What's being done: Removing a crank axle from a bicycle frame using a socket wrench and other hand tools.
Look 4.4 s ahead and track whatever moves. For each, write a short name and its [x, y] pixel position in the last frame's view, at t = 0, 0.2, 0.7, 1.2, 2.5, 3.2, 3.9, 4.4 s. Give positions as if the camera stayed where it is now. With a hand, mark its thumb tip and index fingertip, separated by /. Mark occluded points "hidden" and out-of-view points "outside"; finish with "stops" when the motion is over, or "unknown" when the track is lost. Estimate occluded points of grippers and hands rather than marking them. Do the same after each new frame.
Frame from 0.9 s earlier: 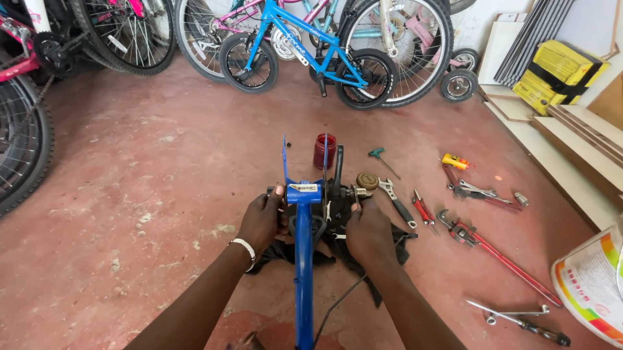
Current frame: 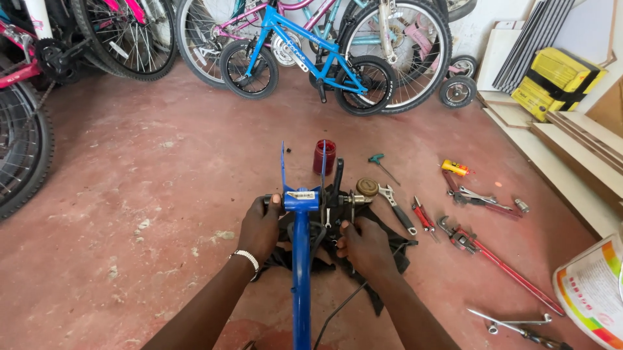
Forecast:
left hand: [278, 194]/[280, 205] [283, 194]/[284, 209] [280, 192]/[282, 214] [284, 189]/[285, 213] [289, 197]/[289, 198] [285, 204]/[287, 202] [295, 202]/[291, 198] [285, 199]/[283, 189]
right hand: [345, 222]/[341, 234] [346, 220]/[342, 233] [354, 216]/[352, 228] [358, 216]/[361, 218] [354, 220]/[351, 230] [352, 221]/[350, 232] stops

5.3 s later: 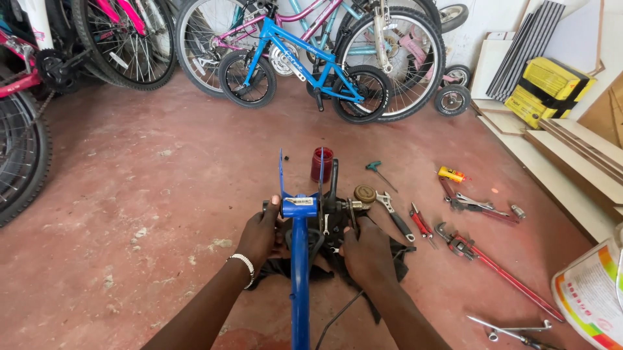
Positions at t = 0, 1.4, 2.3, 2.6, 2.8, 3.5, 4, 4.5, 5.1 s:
blue bicycle frame: [300, 244] [292, 242] [288, 240] [289, 253] [288, 255] [292, 250] [292, 244] stops
metal socket wrench: [352, 213] [340, 204] [345, 205] [347, 215] [348, 215] [353, 216] [350, 213] [349, 207] [350, 213]
left hand: [277, 196]/[283, 226] [273, 194]/[275, 213] [269, 191]/[265, 219] [277, 194]/[267, 225] [272, 198]/[269, 230] [273, 196]/[271, 225] [272, 189]/[272, 219] [276, 193]/[277, 211] [277, 187]/[269, 205]
right hand: [352, 227]/[351, 228] [337, 227]/[338, 220] [345, 227]/[348, 232] [354, 235]/[358, 241] [347, 226]/[348, 232] [344, 220]/[350, 228] [344, 223]/[347, 236] [344, 208]/[339, 231] [346, 215]/[352, 233]

